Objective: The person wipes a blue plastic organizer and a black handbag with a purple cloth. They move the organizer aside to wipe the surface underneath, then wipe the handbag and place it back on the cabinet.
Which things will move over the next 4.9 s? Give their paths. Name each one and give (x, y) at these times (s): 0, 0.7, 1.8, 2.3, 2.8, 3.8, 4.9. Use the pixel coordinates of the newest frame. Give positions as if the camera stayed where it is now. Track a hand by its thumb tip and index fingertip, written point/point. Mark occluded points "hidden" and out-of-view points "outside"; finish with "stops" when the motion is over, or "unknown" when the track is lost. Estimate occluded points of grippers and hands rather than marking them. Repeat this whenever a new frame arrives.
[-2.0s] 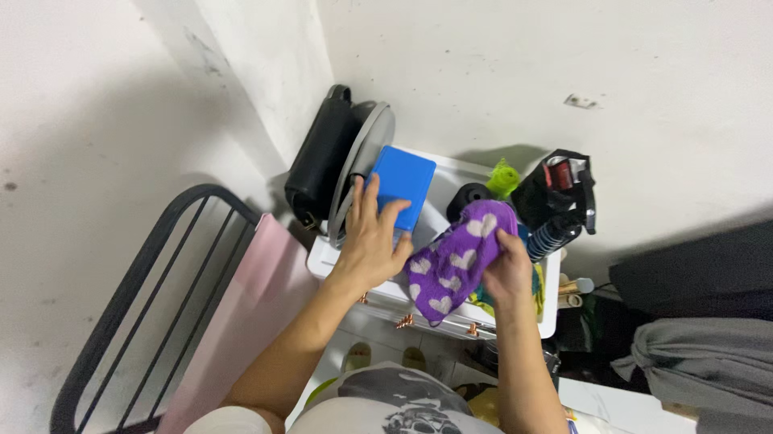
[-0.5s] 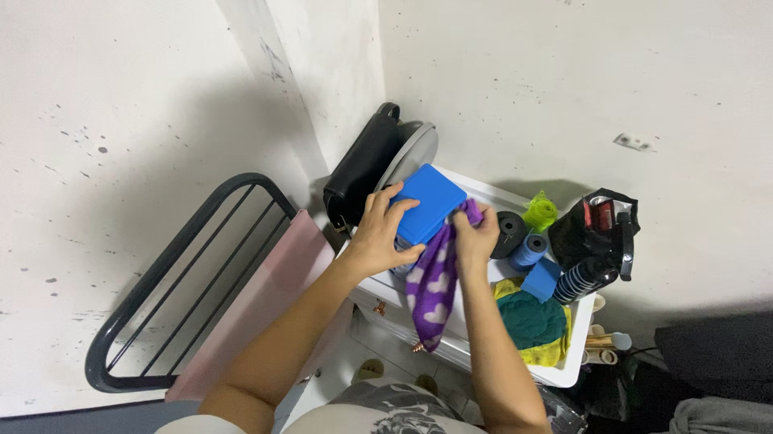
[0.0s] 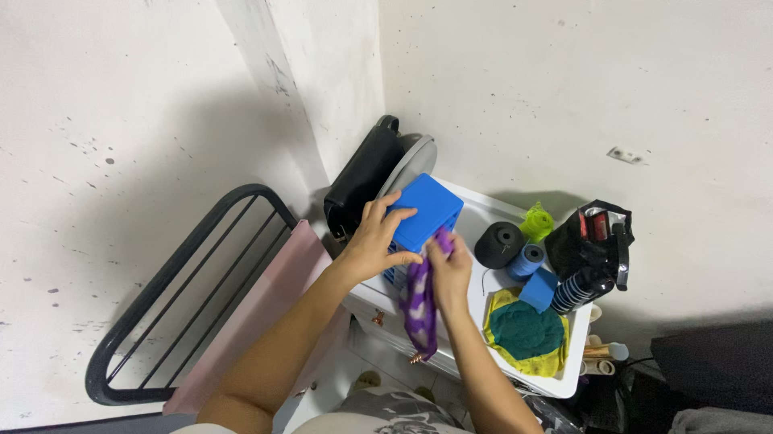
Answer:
blue plastic drawer organizer: (420, 227) (416, 225) (415, 226) (414, 225) (407, 222) stops
left hand: (419, 264)/(413, 210) (415, 254)/(406, 206) (414, 250)/(405, 205) (413, 244)/(402, 204) (401, 232)/(390, 194) stops
right hand: (430, 242)/(433, 240) (450, 227)/(451, 225) (445, 234)/(448, 234) (418, 269)/(418, 264) (433, 256)/(436, 240) (439, 260)/(445, 245) (433, 264)/(435, 247)

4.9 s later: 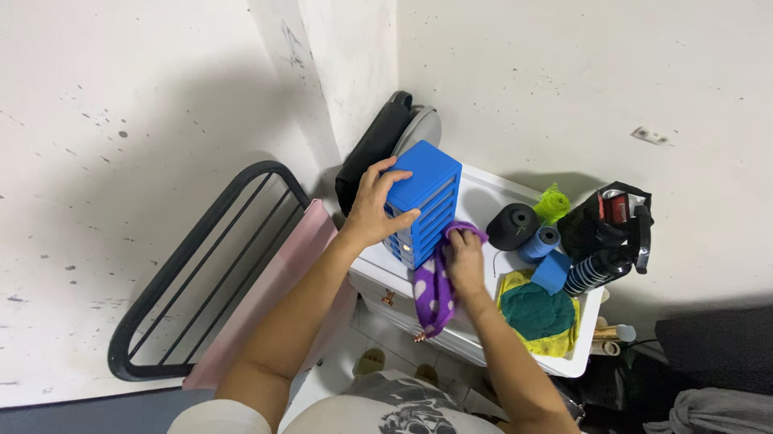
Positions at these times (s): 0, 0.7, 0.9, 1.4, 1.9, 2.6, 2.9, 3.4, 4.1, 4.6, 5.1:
blue plastic drawer organizer: (422, 203) (423, 201) (422, 199) (422, 200) (417, 193) (409, 234) (414, 236) stops
purple cloth with white hearts: (437, 277) (433, 280) (430, 282) (433, 280) (431, 247) (453, 283) (462, 260) (448, 270) (456, 269) (449, 263) (453, 263)
left hand: (416, 215)/(407, 175) (418, 211)/(408, 173) (420, 209)/(408, 171) (419, 211)/(408, 172) (416, 216)/(406, 174) (410, 234)/(405, 182) (420, 237)/(427, 192) (419, 238)/(428, 195) (416, 258)/(426, 195) (416, 255)/(425, 196) (419, 252)/(428, 196)
right hand: (446, 247)/(449, 230) (438, 255)/(442, 240) (424, 265)/(425, 251) (453, 246)/(444, 240) (430, 214)/(442, 193) (466, 234)/(462, 231) (488, 226)/(492, 213) (464, 233)/(464, 224) (485, 234)/(492, 228) (462, 206)/(462, 203) (465, 201)/(466, 201)

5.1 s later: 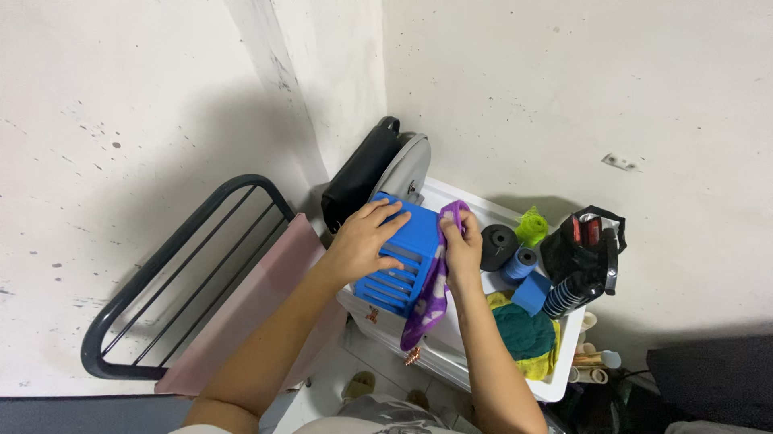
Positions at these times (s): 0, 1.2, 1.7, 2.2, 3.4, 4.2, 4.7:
blue plastic drawer organizer: (397, 252) (398, 247) (398, 248) (406, 250) (401, 242) (398, 236) (396, 236)
purple cloth with white hearts: (434, 281) (422, 296) (423, 294) (429, 304) (428, 298) stops
left hand: (398, 269)/(407, 215) (412, 279)/(391, 225) (405, 264)/(390, 223) (405, 267)/(390, 224) (393, 247)/(379, 206) (393, 251)/(379, 203) (385, 258)/(374, 199)
right hand: (446, 221)/(447, 221) (434, 271)/(436, 255) (440, 247)/(439, 239) (438, 281)/(435, 276) (441, 266)/(443, 255) (443, 261)/(448, 250) (436, 261)/(441, 248)

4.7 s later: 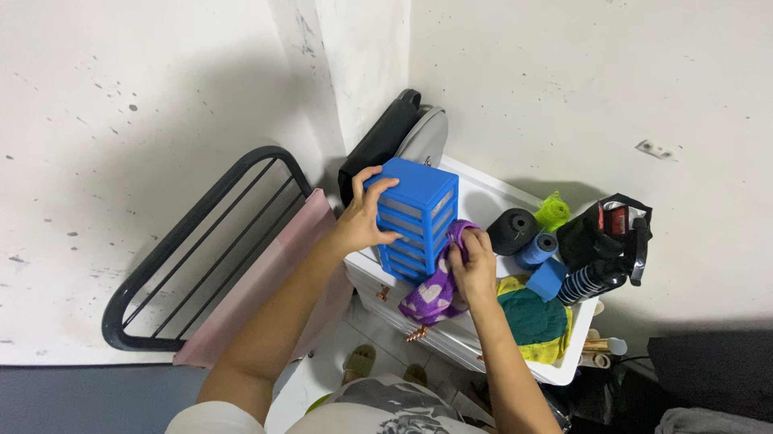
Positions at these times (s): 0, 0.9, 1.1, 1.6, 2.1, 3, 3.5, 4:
purple cloth with white hearts: (438, 282) (430, 291) (429, 296) (439, 291) (453, 297) (447, 289) (436, 293) (436, 295)
left hand: (400, 240)/(394, 178) (401, 241)/(401, 179) (400, 246)/(406, 188) (402, 243)/(404, 183) (401, 244)/(410, 189) (394, 238)/(397, 180) (395, 242)/(401, 186) (399, 246)/(404, 185)
right hand: (453, 246)/(458, 232) (439, 274)/(436, 257) (433, 280)/(435, 267) (456, 253)/(455, 234) (458, 252)/(465, 242) (436, 271)/(436, 256) (438, 268)/(439, 253) (435, 264)/(432, 249)

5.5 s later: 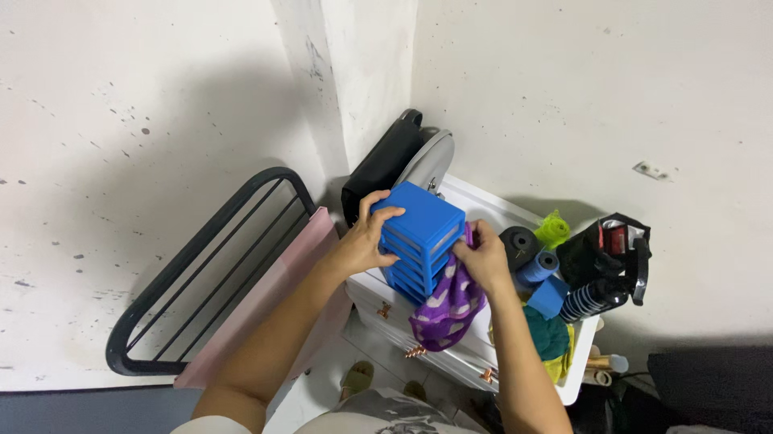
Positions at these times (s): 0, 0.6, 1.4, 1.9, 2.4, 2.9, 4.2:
purple cloth with white hearts: (448, 297) (449, 298) (448, 306) (453, 298) (439, 310) (463, 305) (454, 307)
right hand: (457, 243)/(463, 238) (467, 257)/(474, 246) (468, 255)/(464, 242) (462, 240)/(467, 220) (435, 277)/(433, 260) (484, 261)/(488, 250) (465, 269)/(468, 257)

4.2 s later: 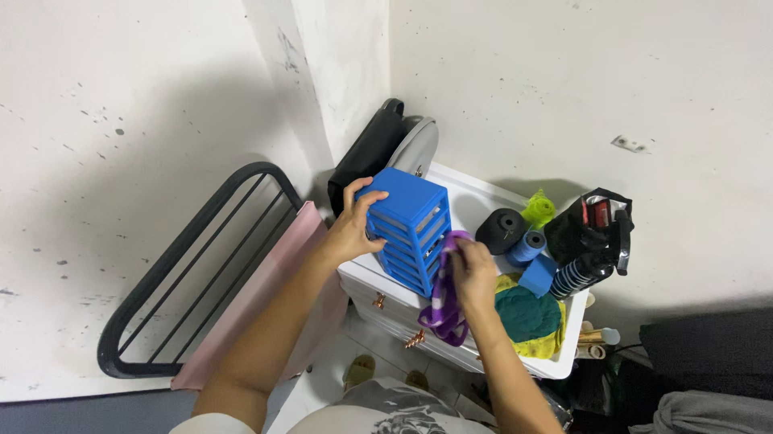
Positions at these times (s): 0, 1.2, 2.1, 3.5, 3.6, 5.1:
purple cloth with white hearts: (446, 292) (446, 302) (452, 306) (454, 291) (455, 285) (462, 291)
left hand: (386, 243)/(384, 193) (382, 247)/(387, 197) (393, 247)/(401, 204) (387, 244)/(398, 201) (388, 243)/(400, 203) (380, 233)/(385, 186)
right hand: (454, 254)/(456, 241) (458, 287)/(460, 272) (469, 286)/(470, 277) (440, 304)/(437, 289) (428, 312)/(427, 299) (431, 300)/(427, 289)

